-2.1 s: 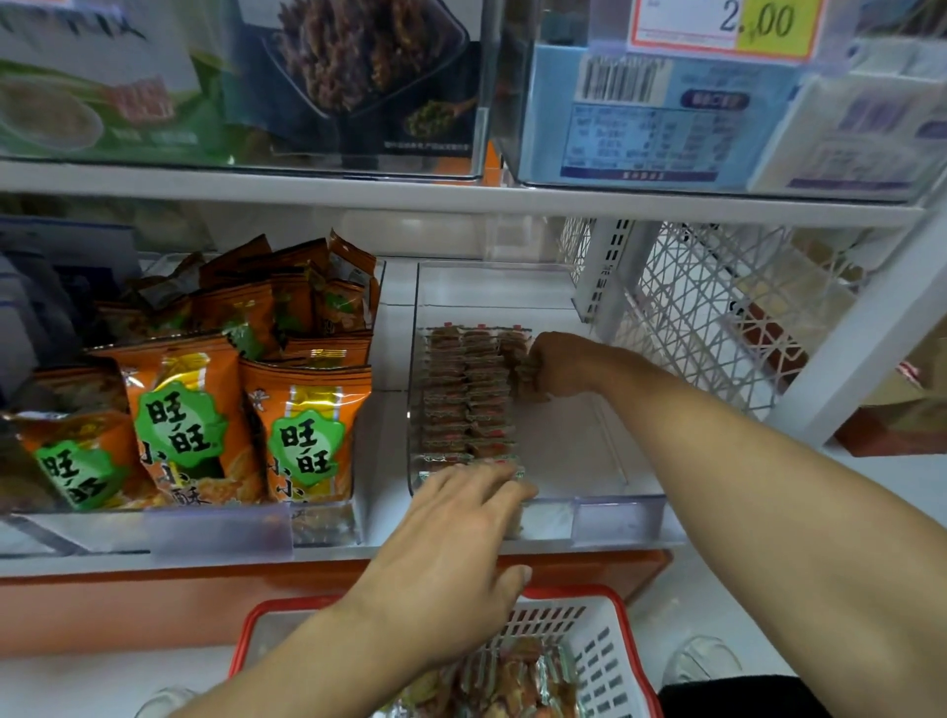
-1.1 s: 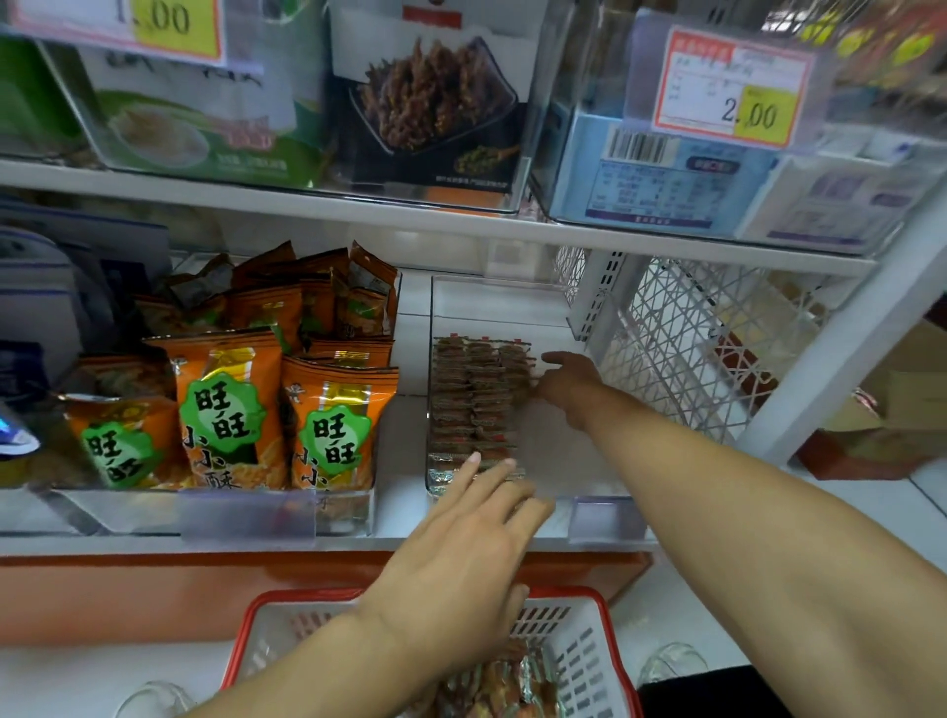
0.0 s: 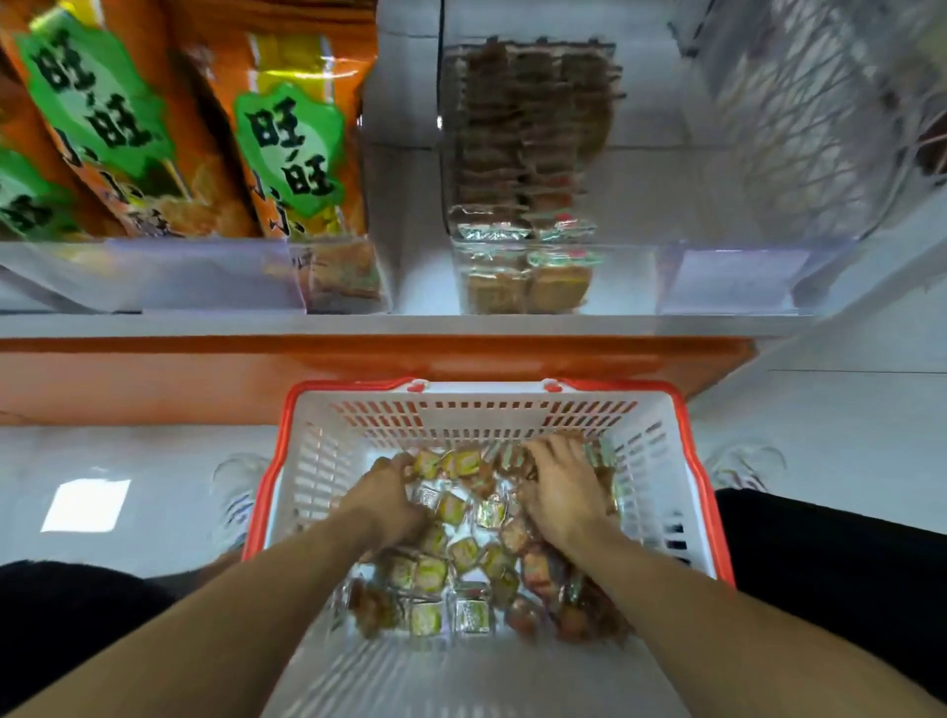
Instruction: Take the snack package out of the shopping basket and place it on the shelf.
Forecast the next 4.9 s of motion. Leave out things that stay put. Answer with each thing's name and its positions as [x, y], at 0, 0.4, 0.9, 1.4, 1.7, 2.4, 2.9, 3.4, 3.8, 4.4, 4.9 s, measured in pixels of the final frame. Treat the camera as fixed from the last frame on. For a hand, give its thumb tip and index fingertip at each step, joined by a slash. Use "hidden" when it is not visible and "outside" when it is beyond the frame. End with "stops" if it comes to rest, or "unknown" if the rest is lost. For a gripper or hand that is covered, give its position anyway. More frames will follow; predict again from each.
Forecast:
bunch of wrapped snack packets: hidden [493, 473] [476, 462] [465, 426] outside [575, 270] [563, 192] outside [650, 112] [713, 21] [582, 214]
bunch of wrapped snack packets: hidden [462, 473] [436, 468] [431, 477] [472, 331] [458, 244] [457, 236] [463, 53] [473, 156] [420, 85] [454, 186]
left hand: [427, 514]/[413, 460] [484, 484]/[470, 476] [442, 477]/[433, 472] [443, 480]/[453, 482] [501, 317]/[507, 313] [564, 216]/[577, 198] [496, 141]/[582, 173] unknown
right hand: [538, 487]/[522, 435] [521, 497]/[490, 445] [488, 488]/[469, 462] [443, 445]/[440, 408] outside [522, 365]/[471, 146] [615, 207]/[546, 125] [687, 12]/outside [653, 190]/[591, 42] [674, 108]/outside [595, 272]/[511, 115]

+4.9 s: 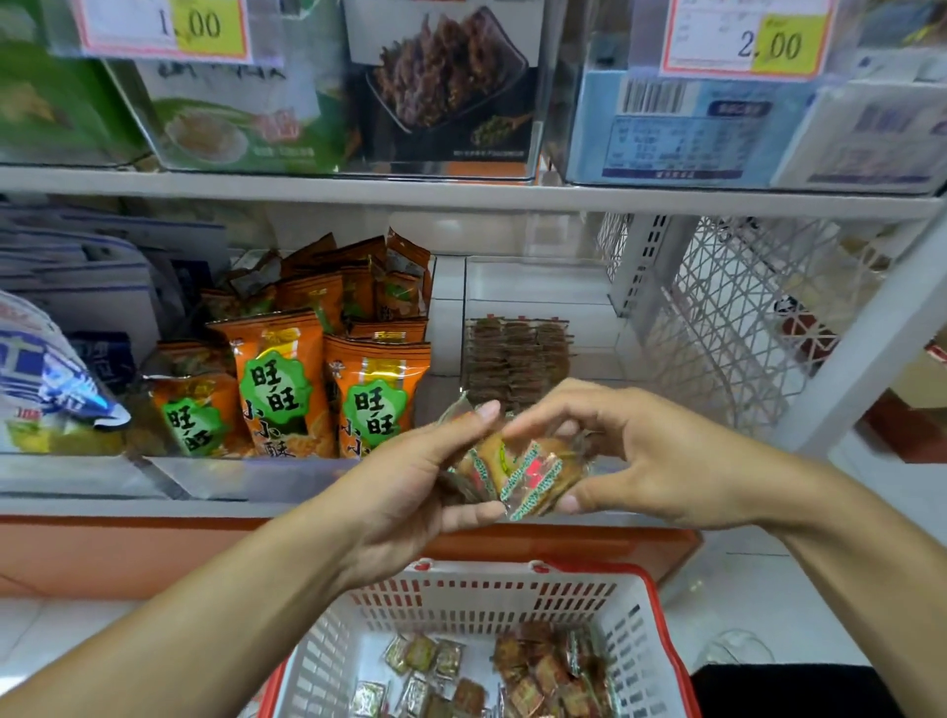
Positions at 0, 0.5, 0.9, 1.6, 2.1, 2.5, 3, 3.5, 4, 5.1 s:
bunch of wrapped snack packets: [539, 474] [544, 436] [578, 377] [567, 384] [542, 344] [542, 344] [542, 344] [542, 344] [542, 344] hidden
bunch of wrapped snack packets: [473, 456] [457, 422] [494, 436] [489, 435] [438, 413] [471, 425] [493, 455] [483, 453] [465, 412] [568, 409]
left hand: [507, 411]/[532, 426] [480, 420]/[494, 420] [536, 440]/[486, 378] [522, 434]/[502, 392] [457, 401]/[481, 396] [453, 372]/[500, 400] [506, 398]/[517, 433] [434, 366]/[481, 405] [398, 351]/[454, 347] [531, 489]/[502, 385]
right hand: [550, 500]/[502, 424] [563, 467]/[531, 404] [578, 406]/[563, 395] [568, 386]/[585, 343] [471, 422]/[455, 363] [497, 446]/[500, 402] [515, 481]/[496, 417] [506, 480]/[497, 425] [472, 429]/[430, 412] [562, 405]/[558, 370]

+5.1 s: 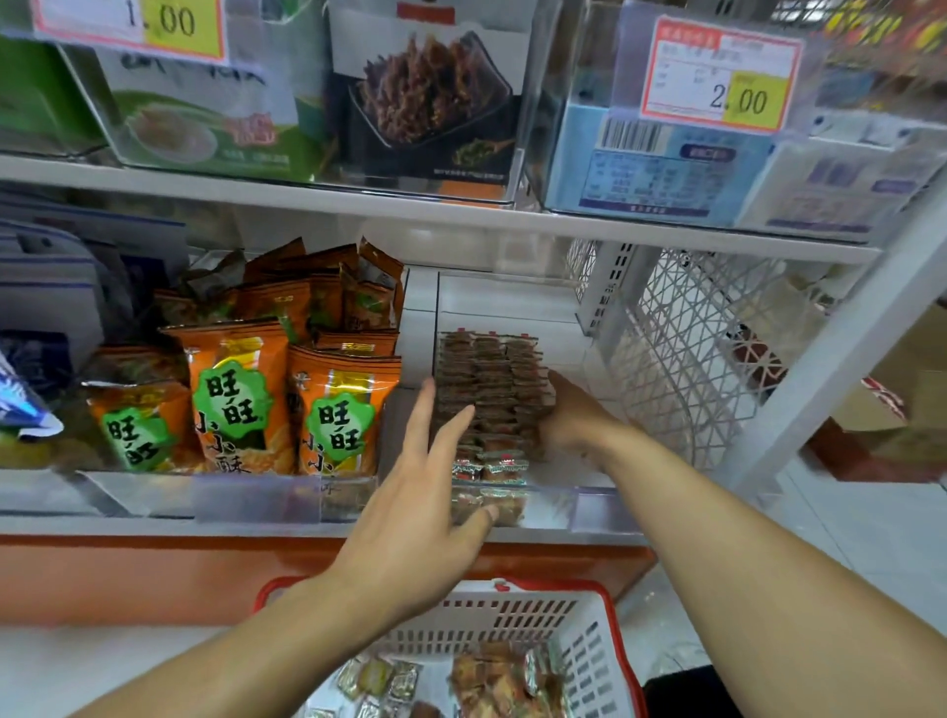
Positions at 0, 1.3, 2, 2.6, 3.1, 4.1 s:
bunch of wrapped snack packets: hidden outside outside outside [423, 705] [447, 479]
left hand: [498, 509]/[472, 403] outside outside outside [422, 669]/[419, 686] [468, 446]/[482, 437]
right hand: [529, 423]/[527, 388] outside outside outside [463, 693]/[453, 708] [475, 486]/[464, 416]

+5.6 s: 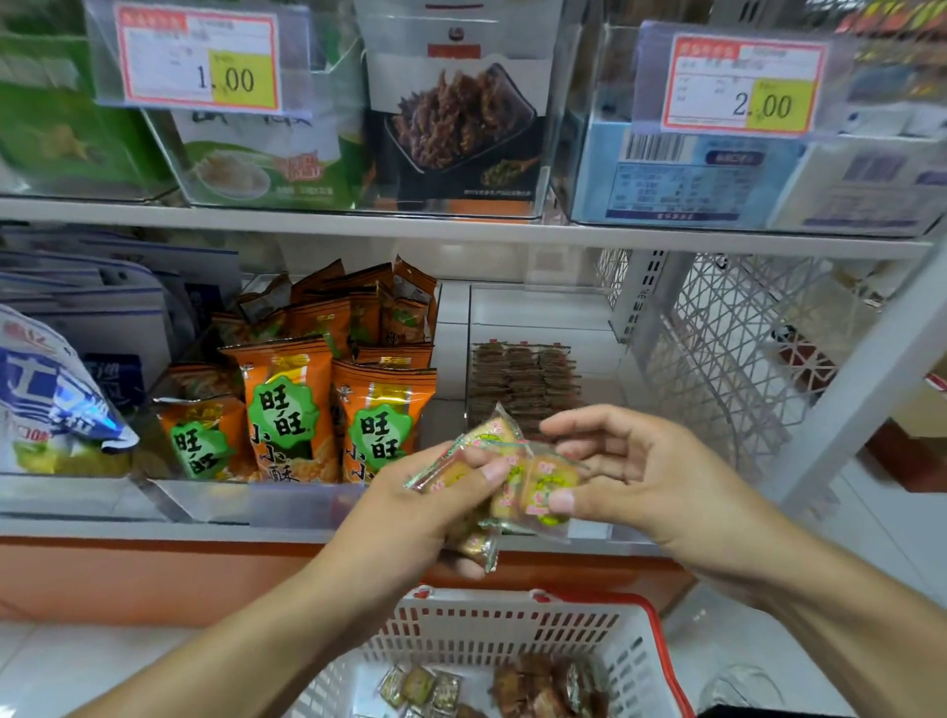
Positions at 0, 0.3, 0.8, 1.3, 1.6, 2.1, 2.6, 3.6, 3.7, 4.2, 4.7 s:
bunch of wrapped snack packets: [488, 481] [496, 486] [496, 487] [494, 485] [492, 521] [510, 571] [494, 533] [528, 492] [537, 466] [595, 501] [589, 506]
left hand: [513, 458]/[514, 467] [509, 462]/[521, 469] [523, 464]/[524, 475] [528, 460]/[527, 461] [484, 428]/[539, 485] [505, 458]/[541, 479] [494, 520]/[508, 468] [524, 505]/[486, 420] [527, 495]/[484, 416] [549, 565]/[548, 476] [549, 577]/[552, 492]
right hand: [555, 519]/[541, 440] [539, 543]/[534, 485] [595, 459]/[583, 421] [547, 417]/[552, 397] [545, 435]/[530, 431] [512, 570]/[498, 512] [607, 483]/[595, 455] [532, 503]/[527, 488] [548, 476]/[540, 453] [610, 490]/[601, 488] [598, 499]/[604, 484]

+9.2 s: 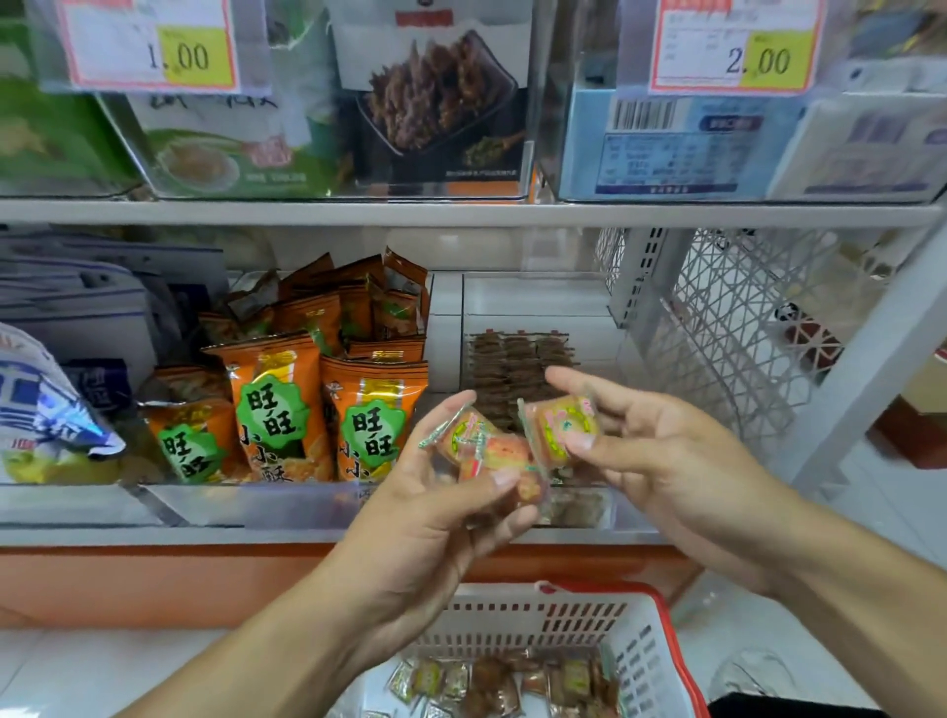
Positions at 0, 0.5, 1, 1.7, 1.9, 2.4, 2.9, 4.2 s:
bunch of wrapped snack packets: [511, 447] [505, 454] [488, 466] [488, 450] [494, 460] [488, 462] [482, 460] [508, 494]
left hand: [517, 492]/[491, 394] [477, 445]/[477, 399] [488, 494]/[464, 399] [491, 467]/[456, 392] [459, 432]/[466, 390] [499, 493]/[429, 382] [480, 496]/[442, 384] [439, 411]/[531, 449]
right hand: [568, 450]/[541, 378] [545, 474]/[532, 421] [545, 524]/[518, 480] [544, 469]/[500, 457] [541, 465]/[498, 463] [559, 522]/[517, 464] [538, 499]/[509, 476] [522, 557]/[512, 444]

